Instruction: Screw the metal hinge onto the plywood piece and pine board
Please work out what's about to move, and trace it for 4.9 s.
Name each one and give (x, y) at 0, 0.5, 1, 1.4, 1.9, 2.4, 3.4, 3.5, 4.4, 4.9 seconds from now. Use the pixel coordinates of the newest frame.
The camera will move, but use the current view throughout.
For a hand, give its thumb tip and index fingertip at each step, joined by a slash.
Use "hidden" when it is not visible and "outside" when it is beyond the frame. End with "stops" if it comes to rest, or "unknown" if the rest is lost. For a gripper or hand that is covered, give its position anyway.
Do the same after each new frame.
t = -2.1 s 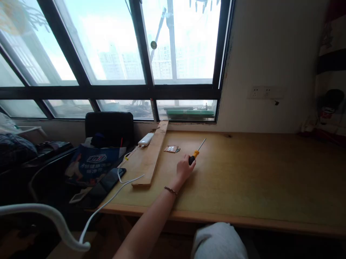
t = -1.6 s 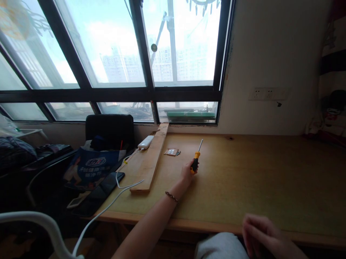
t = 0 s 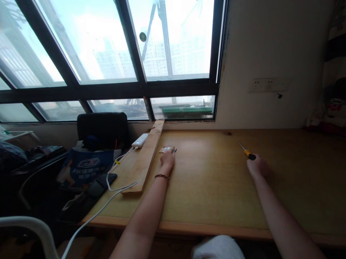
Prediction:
small metal screw: hidden hidden hidden hidden (175, 153) (188, 150) (210, 161) (210, 160) (213, 159) (236, 158)
left hand: (174, 152)/(173, 150) (175, 153)/(174, 151) (175, 153)/(174, 153) (175, 153)/(173, 153) (174, 153)/(172, 153) (188, 151)/(188, 153) (211, 161)/(210, 163) stops

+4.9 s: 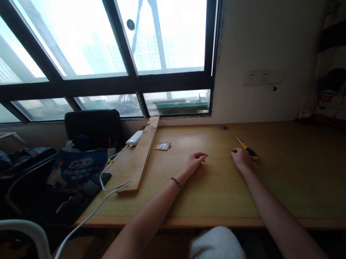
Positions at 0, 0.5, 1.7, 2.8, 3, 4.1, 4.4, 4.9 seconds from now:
small metal screw: hidden hidden (173, 148) (202, 151) (208, 156) (210, 156) (208, 155) (231, 151)
left hand: (207, 156)/(208, 156) (207, 157)/(208, 157) (172, 148)/(170, 148) (200, 152)/(200, 155) (209, 158)/(208, 159) stops
right hand: (233, 151)/(233, 150) (233, 152)/(235, 152) (231, 150)/(230, 149) (209, 155)/(208, 154) (208, 157)/(207, 157) (210, 155)/(211, 155) (208, 157)/(208, 156) (230, 151)/(231, 151)

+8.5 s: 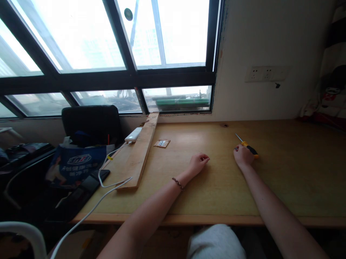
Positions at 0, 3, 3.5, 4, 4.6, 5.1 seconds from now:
long pine board: (141, 150) (192, 147) (193, 150) (203, 151) stops
left hand: (209, 159)/(210, 160) (183, 151)/(183, 158) (187, 154)/(187, 159) (197, 158)/(198, 162) (194, 158)/(195, 161) unknown
right hand: (237, 149)/(237, 149) (192, 165)/(193, 166) (198, 166)/(199, 167) (208, 160)/(213, 163) (205, 152)/(210, 153) (169, 152)/(168, 148)

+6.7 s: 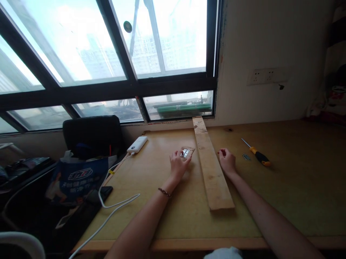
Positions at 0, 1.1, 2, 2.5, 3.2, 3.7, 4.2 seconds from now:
small plywood piece: (187, 153) (199, 154) (192, 156) (186, 150) (189, 147) stops
metal hinge: (186, 153) (204, 160) (208, 156) (211, 155) (201, 144) (199, 145) (198, 146)
left hand: (189, 156)/(184, 152) (200, 159)/(202, 163) (199, 159)/(200, 169) (192, 149)/(191, 152) (196, 148)/(196, 149) stops
right hand: (220, 150)/(219, 151) (206, 157)/(209, 152) (210, 154)/(214, 155) (212, 153)/(214, 151) (201, 140)/(202, 140) (200, 143)/(200, 142) (199, 144)/(200, 142)

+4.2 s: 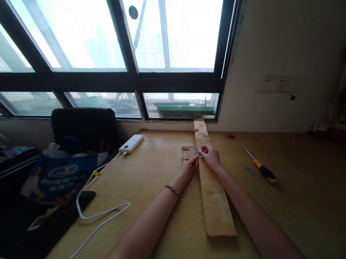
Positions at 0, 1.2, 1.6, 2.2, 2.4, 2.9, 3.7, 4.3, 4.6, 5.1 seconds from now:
small metal screw: hidden hidden hidden (248, 168) (246, 168) (244, 166) (198, 149) (198, 150) stops
right hand: (199, 151)/(200, 149) (198, 156)/(196, 151) (238, 160)/(235, 160) (250, 169)/(250, 170) (249, 169)/(248, 170) (244, 168)/(243, 168) (198, 147)/(198, 146) (199, 148)/(197, 147) stops

